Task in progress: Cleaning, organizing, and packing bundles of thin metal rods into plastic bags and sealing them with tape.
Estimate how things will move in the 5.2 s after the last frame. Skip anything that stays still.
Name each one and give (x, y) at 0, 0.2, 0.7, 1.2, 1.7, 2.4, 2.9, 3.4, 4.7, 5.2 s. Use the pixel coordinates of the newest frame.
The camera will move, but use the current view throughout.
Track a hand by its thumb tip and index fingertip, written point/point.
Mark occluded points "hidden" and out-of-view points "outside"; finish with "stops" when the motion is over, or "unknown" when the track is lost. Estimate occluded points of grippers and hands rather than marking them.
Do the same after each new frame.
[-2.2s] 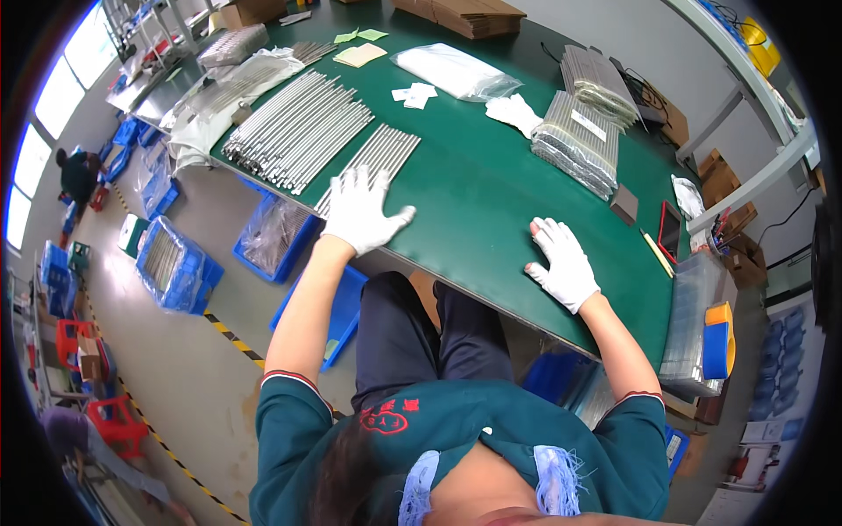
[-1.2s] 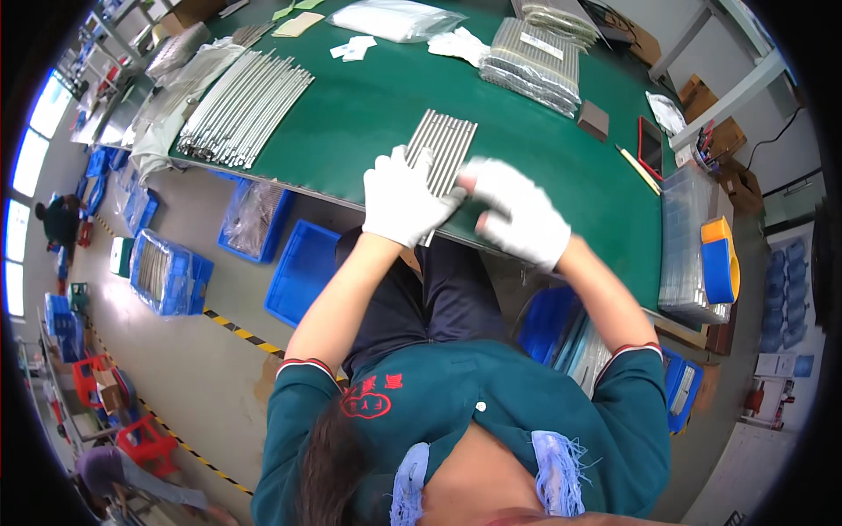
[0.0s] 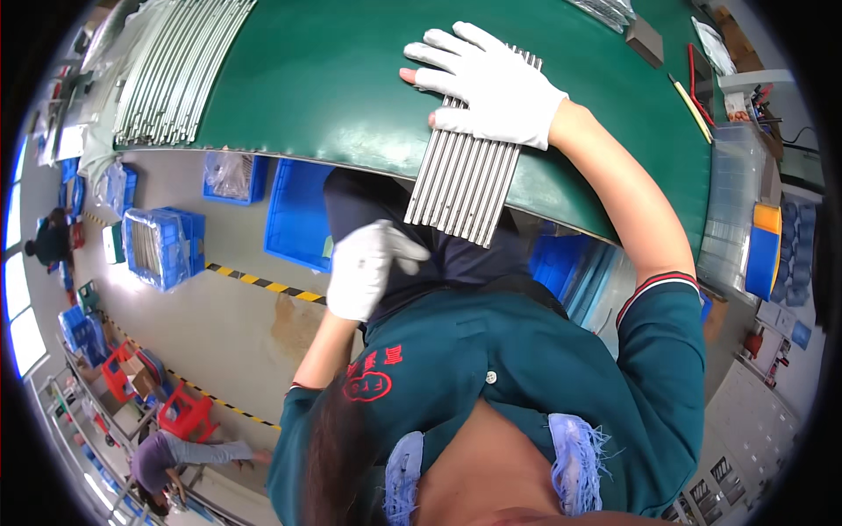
cream utility knife: (692, 108) (692, 108) (692, 108) (692, 108) (692, 108) (684, 113) (679, 116) (541, 249) (489, 231) (584, 138)
left hand: (381, 225)/(413, 245) (426, 234)/(448, 244) (378, 209)/(426, 248) (377, 200)/(424, 245) (385, 190)/(395, 194) (378, 184)/(398, 185) (413, 158)/(403, 125) (489, 161)/(497, 107) (475, 156)/(485, 105) (473, 155)/(482, 107)
right hand: (433, 117)/(410, 70) (400, 110)/(379, 64) unknown

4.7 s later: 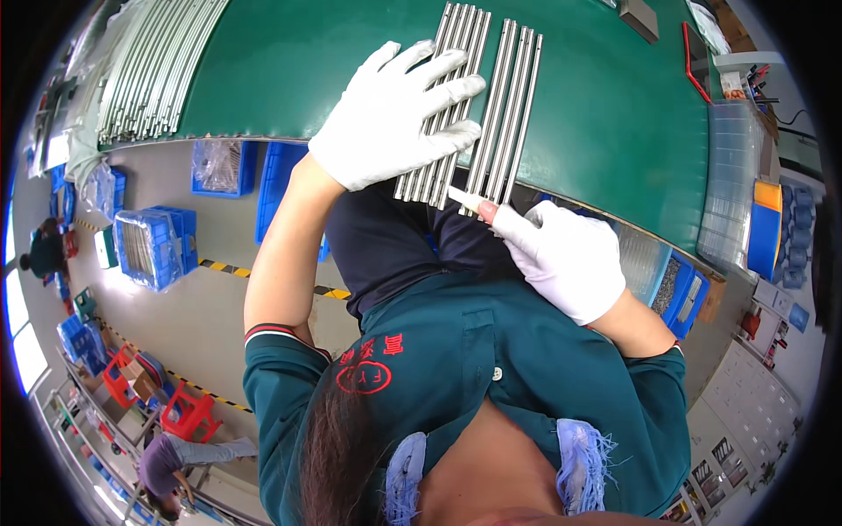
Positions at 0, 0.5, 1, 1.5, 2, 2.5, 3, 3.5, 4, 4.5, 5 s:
small bundle of metal rods: (468, 113) (468, 115) (482, 115) (474, 117) (495, 120) (493, 121) (515, 122) (547, 132) (635, 48) (523, 115) (484, 115)
cream utility knife: (484, 208) (580, 110) (643, 61) (649, 65) stops
left hand: (467, 130)/(475, 78) (465, 129)/(472, 79) (502, 154)/(518, 104) (303, 28)/(333, 14) (298, 33)/(329, 15) (297, 86)/(353, 127) (445, 157)/(473, 182) (554, 207)/(541, 234) (533, 188)/(546, 208) (542, 191)/(528, 189) (489, 180)/(491, 188)
right hand: (513, 237)/(483, 205) (579, 131)/(585, 97) (643, 64)/(643, 50) (501, 105)/(485, 43) (450, 122)/(420, 74) (444, 139)/(415, 88) (500, 192)/(472, 123) (546, 192)/(507, 173) (637, 2)/(630, 6) (513, 23)/(511, 34) (522, 61)/(531, 48)

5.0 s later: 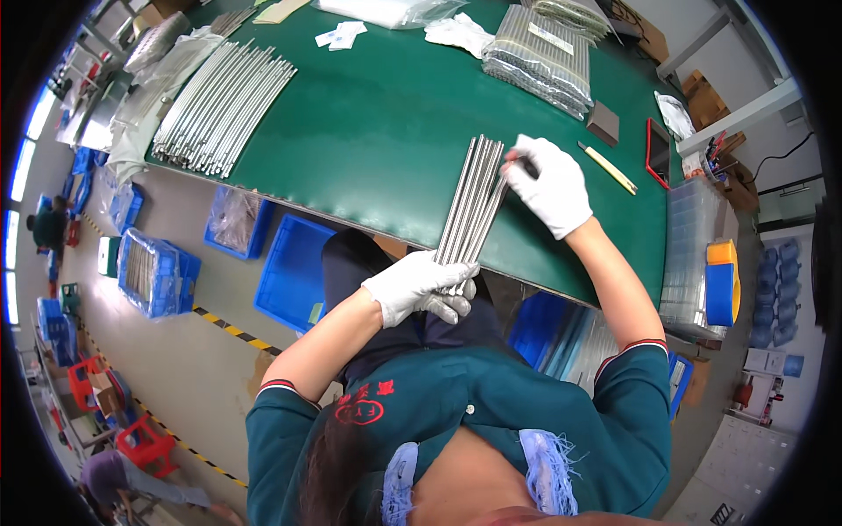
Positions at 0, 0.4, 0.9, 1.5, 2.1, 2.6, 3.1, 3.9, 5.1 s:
small bundle of metal rods: (471, 213) (475, 218) (471, 218) (458, 212) (447, 210) (460, 212) (528, 231) (613, 270) (615, 255)
left hand: (470, 264)/(473, 272) (411, 216)/(423, 266) (383, 235)/(403, 258) (417, 303)/(441, 316) (345, 257)/(400, 306) (376, 276)/(362, 243) (481, 296)/(476, 247) (272, 79)/(229, 87) (363, 142)/(319, 110)
right hand: (505, 171)/(513, 160) (459, 220)/(442, 178) (471, 229)/(452, 182) (447, 218)/(426, 176) (422, 208)/(402, 164) (451, 218)/(436, 177) (498, 220)/(510, 209) (568, 238)/(579, 224) (456, 221)/(443, 167)

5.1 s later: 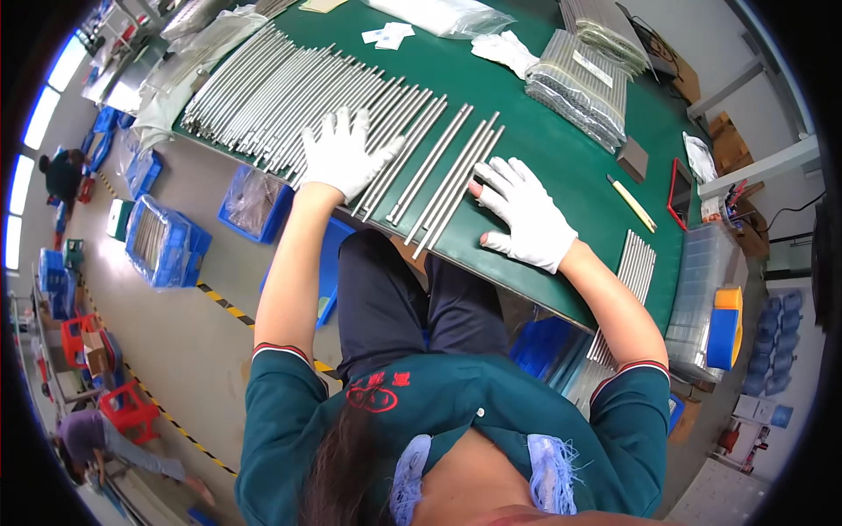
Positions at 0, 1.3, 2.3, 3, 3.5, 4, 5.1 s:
large bundle of metal rods: (414, 164) (502, 235) (495, 229) (495, 230) (482, 233) (471, 228) (487, 235)
left hand: (398, 147)/(357, 108) (487, 221)/(463, 186) (491, 342)/(515, 279) (523, 349)/(549, 297) (419, 317)/(434, 333) (413, 305)/(443, 324) (357, 274)/(398, 312)
right hand: (480, 238)/(474, 184) (502, 241)/(492, 192) (543, 110)/(492, 118) (531, 156)/(517, 136) (458, 243)/(444, 194) (428, 230)/(415, 178) (471, 246)/(455, 198)

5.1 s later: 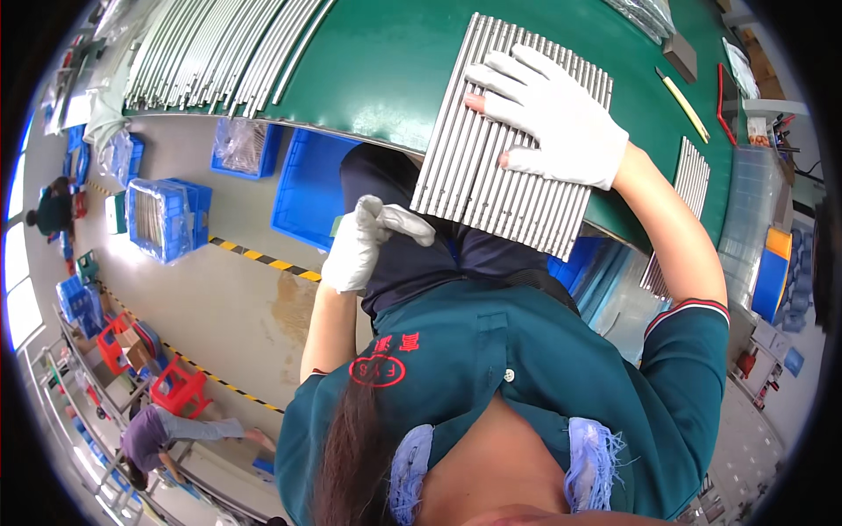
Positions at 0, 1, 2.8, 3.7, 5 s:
large bundle of metal rods: (517, 137) (517, 135) (523, 0) (530, 100) (511, 107)
left hand: (357, 210)/(418, 238) (337, 219)/(401, 225) outside (573, 79)/(553, 8) (480, 57)/(454, 40)
right hand: (499, 151)/(470, 93) (496, 151)/(469, 93) (482, 102)/(497, 36) (511, 118)/(491, 128) (521, 180)/(502, 104)

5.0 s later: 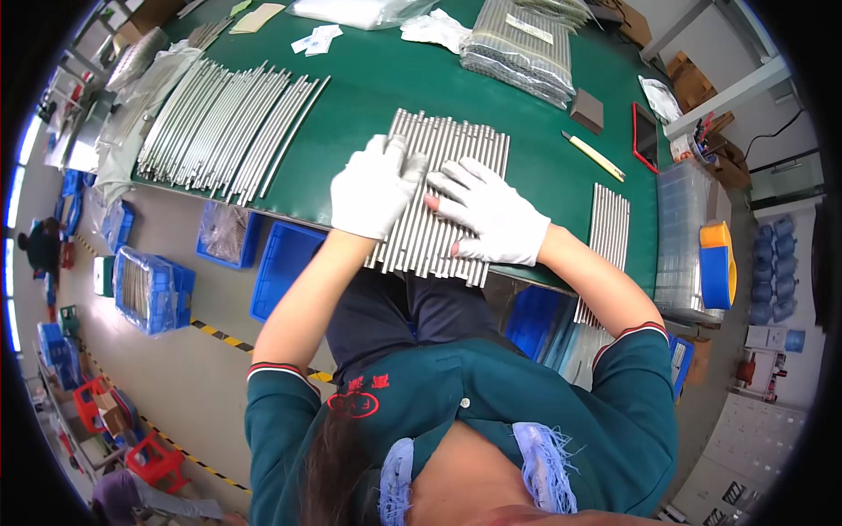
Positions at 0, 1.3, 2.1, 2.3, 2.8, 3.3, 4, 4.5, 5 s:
large bundle of metal rods: (441, 196) (446, 197) (434, 203) (417, 201) (435, 203) (420, 201) (432, 202) (430, 202) (447, 205)
left hand: (415, 158)/(395, 146) (481, 307)/(492, 241) (396, 313)/(411, 312) (429, 318)/(446, 316) (427, 301)/(445, 303) (362, 269)/(388, 289) (345, 263)/(375, 281) (315, 260)/(343, 266) (383, 206)/(382, 190)
right hand: (454, 253)/(434, 194) (519, 70)/(477, 82) (409, 218)/(382, 174) (370, 210)/(347, 166) (407, 217)/(383, 173) (377, 211)/(356, 166) (407, 217)/(384, 173) (405, 216)/(380, 170) (546, 145)/(548, 113)

